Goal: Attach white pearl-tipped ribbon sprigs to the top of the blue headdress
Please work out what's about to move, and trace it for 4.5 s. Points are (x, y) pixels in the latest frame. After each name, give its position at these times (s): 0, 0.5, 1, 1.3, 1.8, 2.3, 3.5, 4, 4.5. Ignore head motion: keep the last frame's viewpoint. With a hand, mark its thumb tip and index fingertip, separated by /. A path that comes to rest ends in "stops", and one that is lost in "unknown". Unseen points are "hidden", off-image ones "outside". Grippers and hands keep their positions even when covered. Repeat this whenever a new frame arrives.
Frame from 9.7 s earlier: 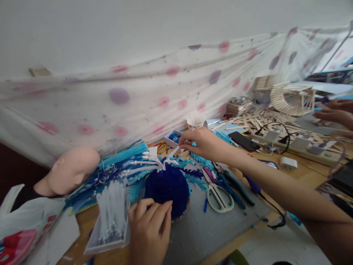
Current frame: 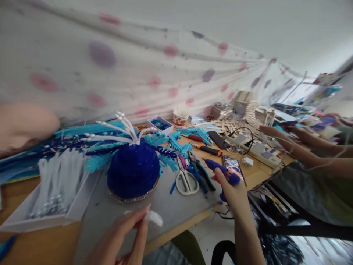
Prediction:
white pearl-tipped ribbon sprig: (147, 216) (152, 200) (158, 185) (159, 190) (178, 154) (156, 134) (156, 131) (156, 135) (155, 136)
blue hot glue gun: (223, 173) (215, 160) stops
right hand: (215, 170)/(213, 179) (209, 162)/(214, 164) (152, 233)/(151, 215) (166, 199)/(164, 185) (177, 152)/(177, 154) (156, 128)/(156, 133) (155, 123)/(157, 130) (155, 126)/(157, 131) (154, 128)/(158, 131)

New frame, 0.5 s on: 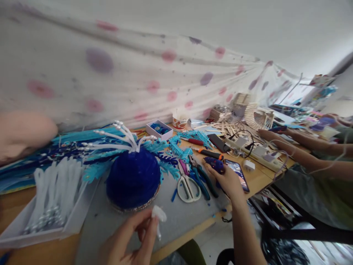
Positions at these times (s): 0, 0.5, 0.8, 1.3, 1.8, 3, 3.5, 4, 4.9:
white pearl-tipped ribbon sprig: (153, 213) (158, 197) (160, 201) (179, 163) (156, 141) (156, 138) (155, 141) stops
right hand: (210, 167)/(215, 169) (153, 250)/(152, 227) (167, 212)/(165, 195) (178, 161)/(177, 162) (156, 136)/(156, 140) (155, 130)/(157, 137) (154, 133)/(157, 138) stops

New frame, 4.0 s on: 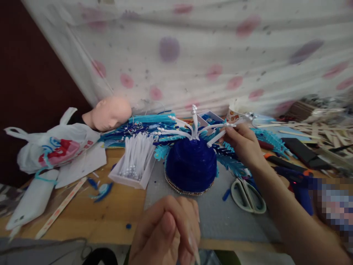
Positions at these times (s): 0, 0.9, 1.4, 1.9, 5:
white pearl-tipped ribbon sprig: (222, 134) (223, 135) (223, 133) (222, 133) (218, 116)
right hand: (225, 126)/(224, 130) (224, 126)/(224, 131) (224, 126)/(225, 131) (222, 125)/(223, 133) (212, 122)/(211, 129)

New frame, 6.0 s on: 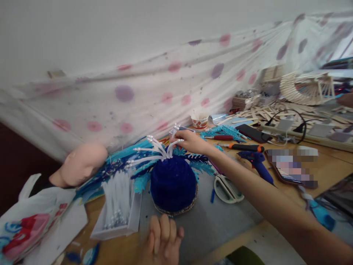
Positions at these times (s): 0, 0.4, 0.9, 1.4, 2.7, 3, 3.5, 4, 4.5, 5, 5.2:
right hand: (174, 142)/(174, 147) (176, 142)/(175, 147) (175, 142)/(175, 147) (175, 142)/(172, 143) (173, 152)/(169, 140) (174, 151)/(168, 142) (171, 150)/(166, 141) (171, 148)/(168, 141) (171, 150)/(166, 142) (167, 141)/(171, 147) (170, 142)/(175, 147)

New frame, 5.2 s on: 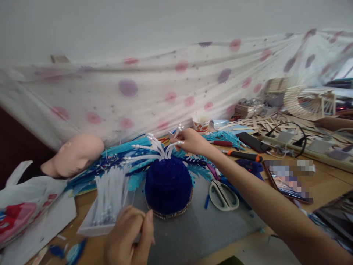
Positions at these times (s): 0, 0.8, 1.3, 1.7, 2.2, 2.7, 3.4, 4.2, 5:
white pearl-tipped ribbon sprig: (176, 135) (178, 136) (178, 137) (174, 136) (173, 135) (171, 136) (170, 136) (168, 138) (169, 135)
left hand: (145, 212)/(147, 241) (132, 212)/(134, 206) (131, 210)/(133, 219) (155, 186)/(156, 185) (152, 187)/(154, 190) (155, 167)/(154, 170) unknown

